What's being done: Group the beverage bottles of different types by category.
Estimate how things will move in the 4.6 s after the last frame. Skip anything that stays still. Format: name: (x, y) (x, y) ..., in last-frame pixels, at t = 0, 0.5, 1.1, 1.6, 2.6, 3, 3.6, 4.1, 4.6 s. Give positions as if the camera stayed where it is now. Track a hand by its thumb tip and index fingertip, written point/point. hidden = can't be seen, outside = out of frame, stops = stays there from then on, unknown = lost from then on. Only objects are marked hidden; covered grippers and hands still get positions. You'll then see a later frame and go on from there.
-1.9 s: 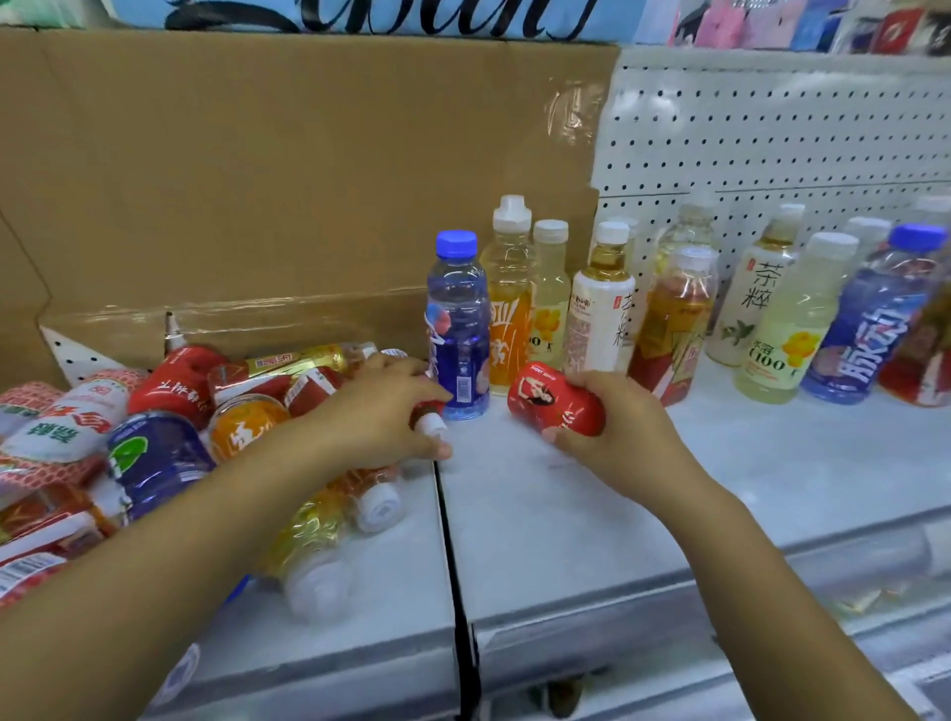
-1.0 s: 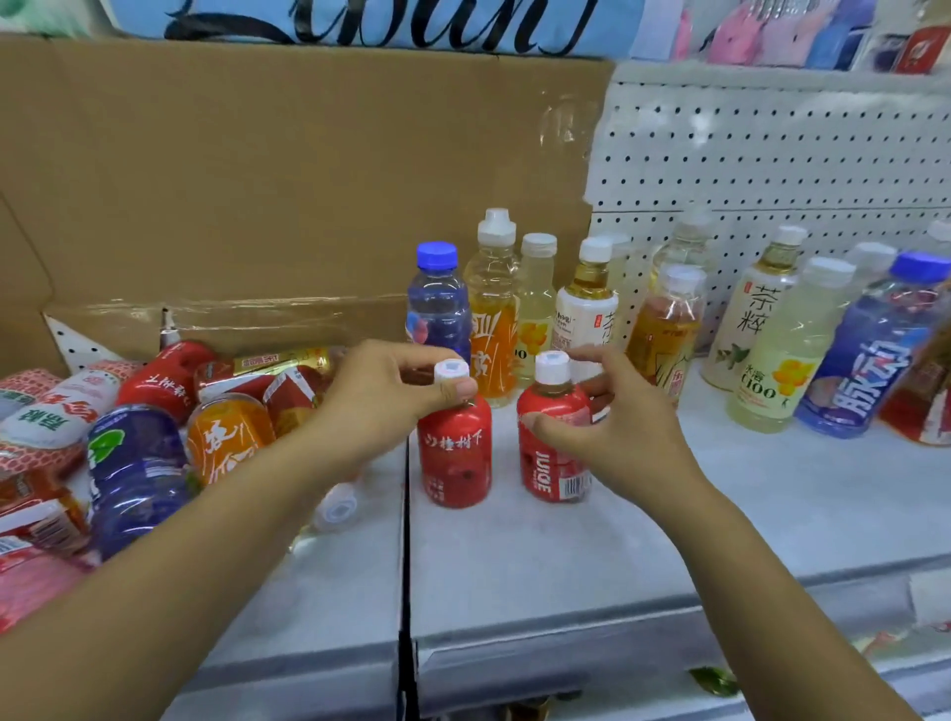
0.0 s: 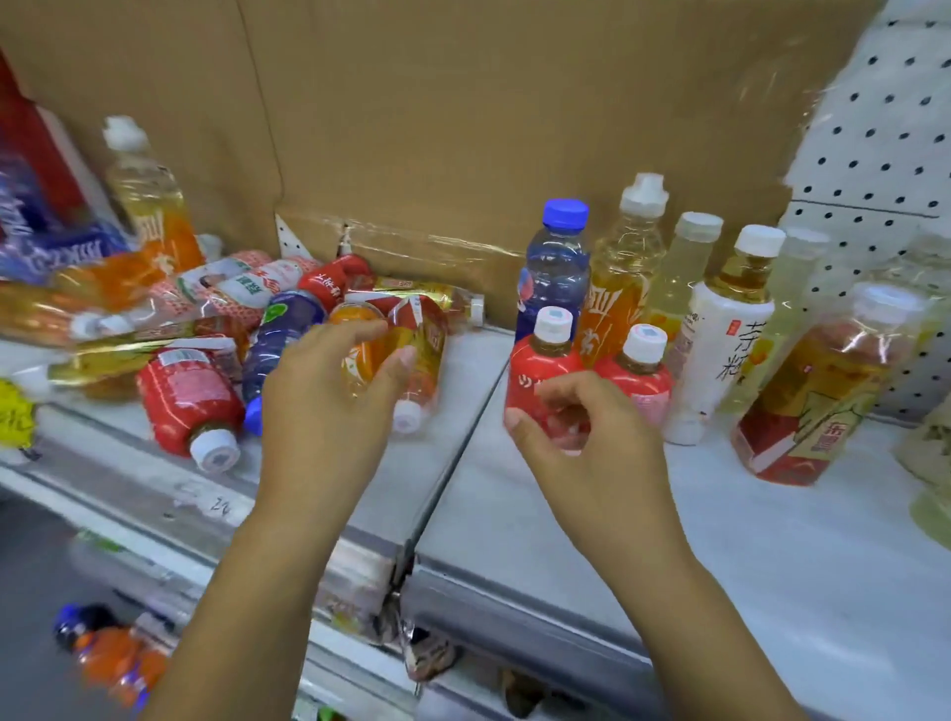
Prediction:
orange sports drink bottle: (357, 339) (336, 374) (312, 348) (331, 284) (325, 254) stops
gold and red energy drink bottle: (416, 357) (407, 353) (414, 354) (406, 309) (153, 179) stops
gold and red energy drink bottle: (421, 300) (421, 300) (421, 300) (421, 300) (421, 300) (421, 300) (421, 300) (432, 320) (409, 310)
left hand: (405, 345)/(389, 321) (360, 432)/(316, 390) (306, 365)/(272, 327) (320, 180)/(297, 175) (146, 356)/(171, 335) (180, 328)/(198, 315) (341, 281)/(357, 264) (380, 296)/(393, 291) (373, 281)/(379, 274)
right hand: (510, 413)/(531, 402) (377, 383)/(420, 367) (414, 355)/(458, 324) (408, 237)/(439, 233) (262, 344)/(301, 336) (244, 369)/(299, 361) (309, 245)/(390, 217) (362, 246)/(434, 204) (337, 265)/(413, 207)

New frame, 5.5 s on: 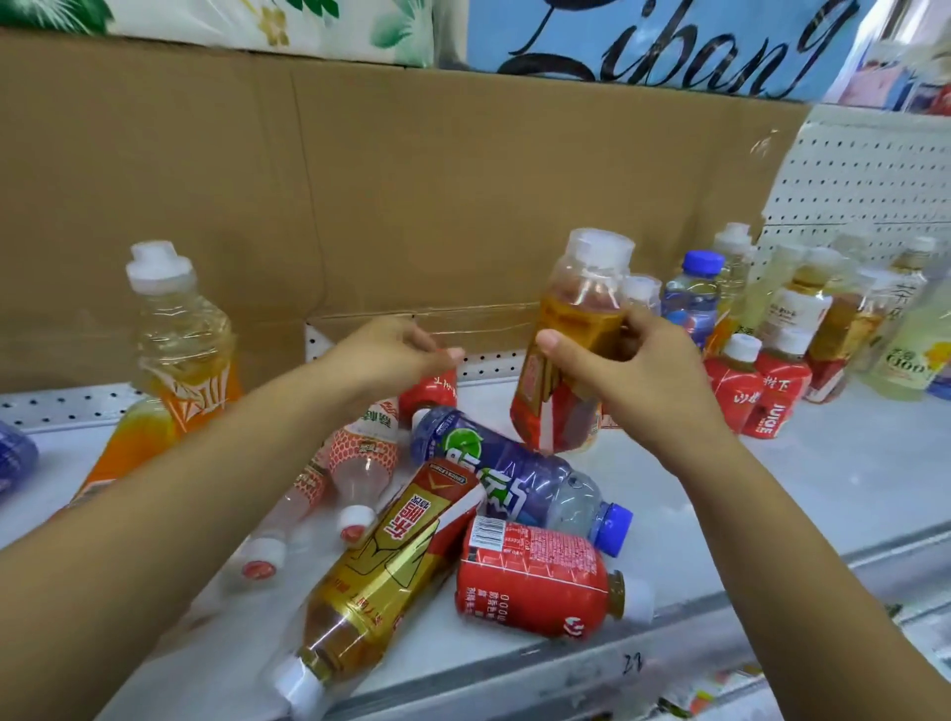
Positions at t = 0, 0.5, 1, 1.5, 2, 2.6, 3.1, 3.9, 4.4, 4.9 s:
gold and red energy drink bottle: (571, 345) (648, 406) (646, 397) stops
small red juice bottle: (428, 392) (451, 372) (463, 373) stops
blue bottle with lime label: (513, 479) (513, 479) (513, 465) (538, 438) (531, 390) (537, 337) stops
gold and red energy drink bottle: (383, 577) (383, 577) (383, 577) (383, 577) (383, 577) (383, 577) (378, 565) (495, 421) stops
pink lychee soda bottle: (363, 458) (363, 458) (363, 458) (363, 458) (363, 458) (363, 458) (363, 458) (395, 434) (409, 381) (431, 354)
left hand: (468, 351)/(449, 359) (475, 394)/(438, 374) (477, 386)/(453, 350) (490, 355)/(453, 317) (484, 335)/(475, 336) (377, 410)/(378, 428) (197, 582)/(214, 573) (407, 480)/(359, 455) (410, 314)/(383, 309) (429, 288)/(430, 277)
right hand: (546, 336)/(572, 314) (611, 401)/(670, 374) (571, 470)/(611, 483) (579, 426)/(619, 397) (506, 338)/(542, 279) (441, 432)/(451, 406) (340, 720)/(276, 590) (492, 422)/(515, 378) (491, 418)/(521, 367) (499, 418)/(523, 371)

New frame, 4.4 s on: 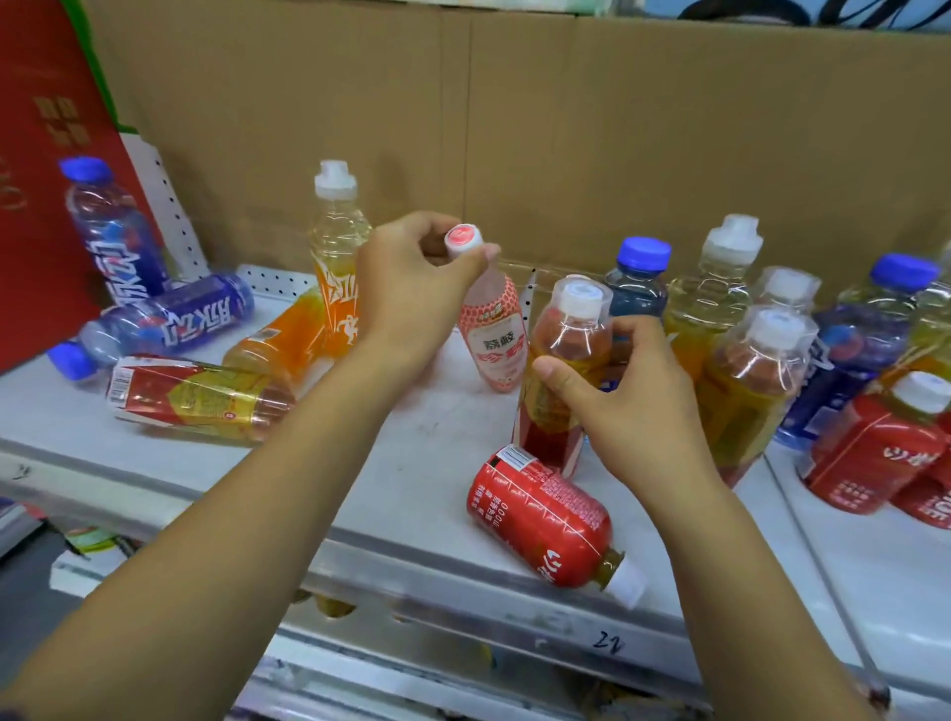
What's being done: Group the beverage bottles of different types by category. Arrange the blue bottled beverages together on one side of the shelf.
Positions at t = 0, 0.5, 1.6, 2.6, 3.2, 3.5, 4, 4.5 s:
gold and red energy drink bottle: (562, 379) (561, 382) (553, 398) stops
pink lychee soda bottle: (489, 315) (527, 302) stops
small red juice bottle: (548, 522) (548, 522) (648, 488) (610, 486) stops
pink lychee soda bottle: (379, 369) (379, 369) (379, 369) (399, 372) (433, 311) (441, 300) stops
gold and red energy drink bottle: (201, 400) (201, 400) (201, 400) (201, 400) (201, 400) (201, 400) (244, 405) (175, 409)
left hand: (495, 248)/(476, 241) (532, 235)/(539, 226) (571, 487)/(565, 503) (389, 417)/(374, 404) (446, 205)/(435, 238) (421, 242)/(416, 230) (204, 422)/(214, 363) (102, 433)/(131, 361)
right hand: (540, 361)/(591, 326) (546, 362)/(593, 331) (617, 498)/(686, 420) (560, 364)/(601, 282) (553, 359)/(579, 289) (518, 344)/(535, 272) (288, 346)/(303, 351) (246, 299)/(286, 329)

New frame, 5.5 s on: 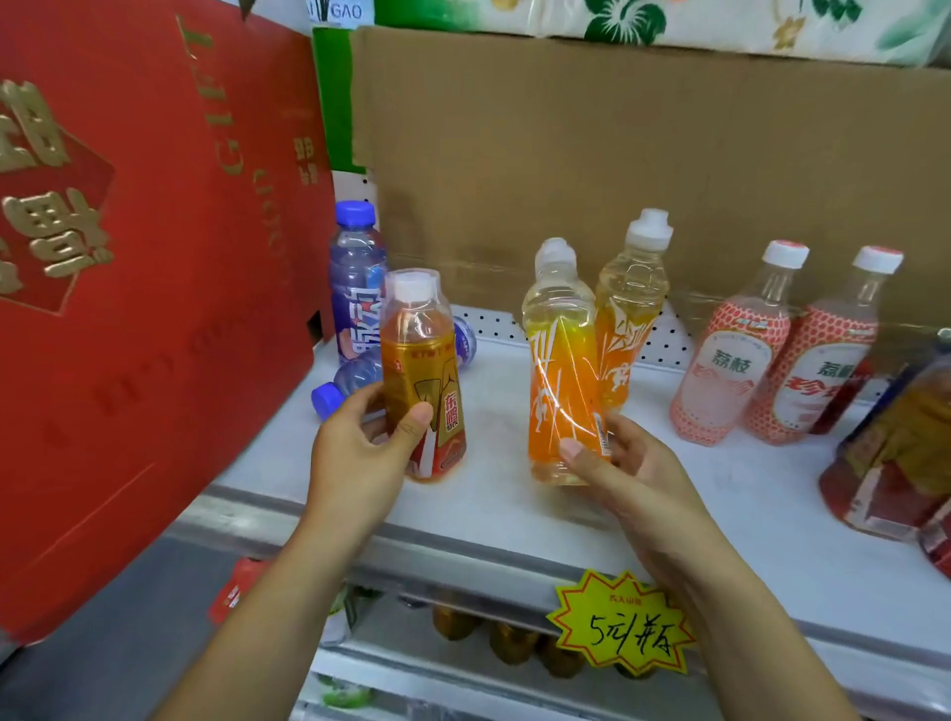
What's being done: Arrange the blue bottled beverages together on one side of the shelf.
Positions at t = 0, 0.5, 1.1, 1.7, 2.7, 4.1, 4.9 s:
gold and red energy drink bottle: (896, 458) (896, 458) (896, 458) (896, 458) (896, 458) (896, 458) (908, 435)
gold and red energy drink bottle: (421, 376) (478, 374) (477, 377) (477, 377) (478, 373) (719, 416) outside
orange sports drink bottle: (562, 369) (625, 380) (615, 369) (608, 373) (584, 363) (544, 341) (544, 341)
blue bottle with peach label: (364, 376) (364, 376) (393, 373) (359, 333) (337, 335) (337, 335) hidden
left hand: (427, 404)/(411, 381) (476, 404)/(455, 375) (355, 405)/(340, 385) (347, 249)/(320, 213) (511, 402)/(455, 338) (733, 413)/(719, 396) outside/(895, 410)
right hand: (558, 449)/(571, 411) (557, 474)/(619, 419) (547, 456)/(626, 401) (556, 423)/(618, 384) (550, 421)/(597, 374) (751, 478)/(722, 445) outside

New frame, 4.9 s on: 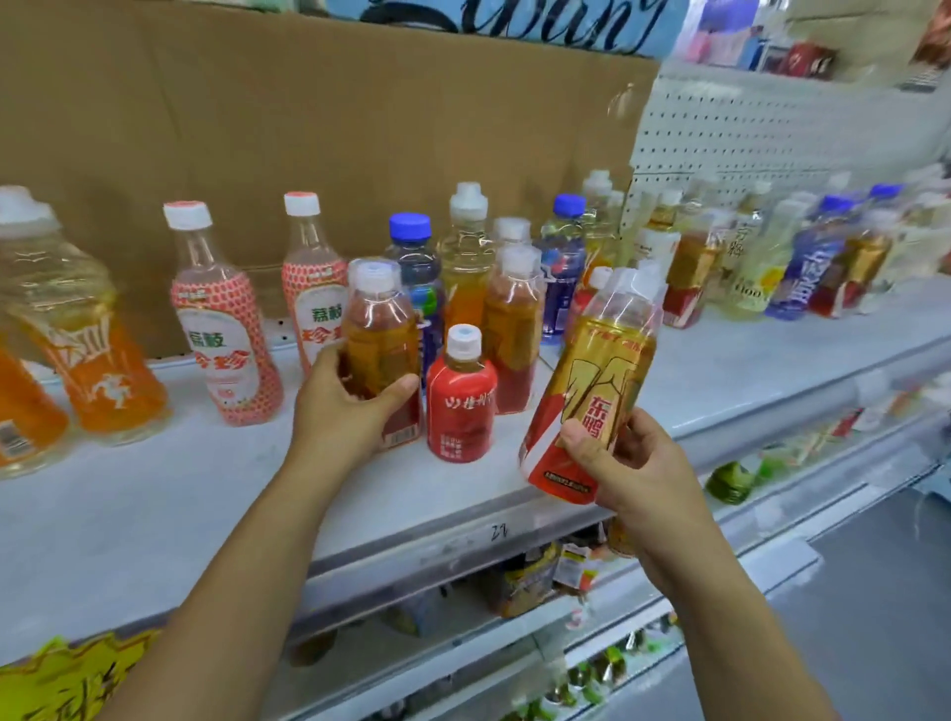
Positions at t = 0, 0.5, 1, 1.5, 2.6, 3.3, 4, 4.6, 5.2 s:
gold and red energy drink bottle: (380, 354) (412, 318) (586, 321) (585, 330) (701, 278) (699, 292) stops
gold and red energy drink bottle: (594, 387) (649, 363) (683, 332) (642, 331) (755, 286) (739, 280) stops
pale yellow lemon drink bottle: hidden hidden hidden hidden hidden (740, 201) (648, 225) (674, 180) (830, 119)
orange sports drink bottle: hidden hidden (696, 211) (696, 211) (696, 211) (696, 211) (704, 218) (749, 152) (919, 109)
left hand: (416, 370)/(367, 336) (454, 310)/(428, 311) (640, 332)/(584, 313) (622, 342)/(588, 329) (721, 295)/(677, 293) (750, 254)/(715, 281) (680, 204)/(657, 186) (710, 106)/(683, 82) outside
right hand: (572, 429)/(577, 405) (652, 372)/(637, 375) (668, 375)/(678, 350) (636, 369)/(647, 330) (751, 314)/(766, 294) (804, 214)/(805, 213) (699, 190)/(729, 185) (759, 96)/(762, 107) outside

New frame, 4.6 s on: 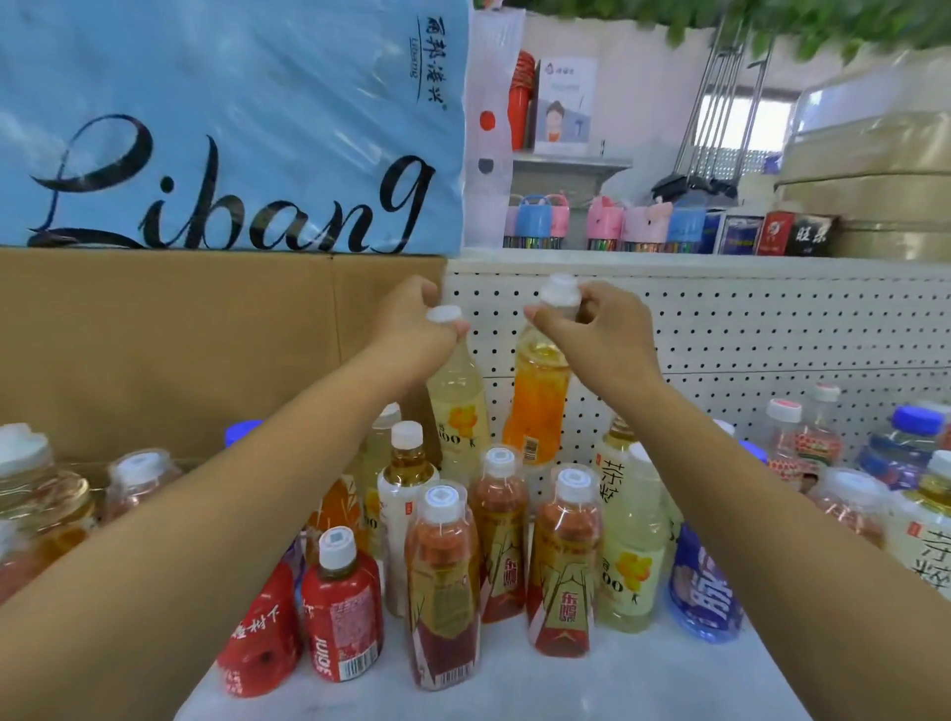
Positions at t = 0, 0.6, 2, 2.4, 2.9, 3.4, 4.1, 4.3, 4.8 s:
pale yellow lemon drink bottle: (456, 398) (260, 428) hidden hidden outside outside hidden hidden outside
orange sports drink bottle: (541, 375) (444, 423) outside outside outside outside hidden hidden hidden
left hand: (468, 315)/(442, 284) (86, 89)/(157, 144) unknown
right hand: (526, 306)/(547, 317) (408, 149)/(409, 169) outside outside outside outside unknown

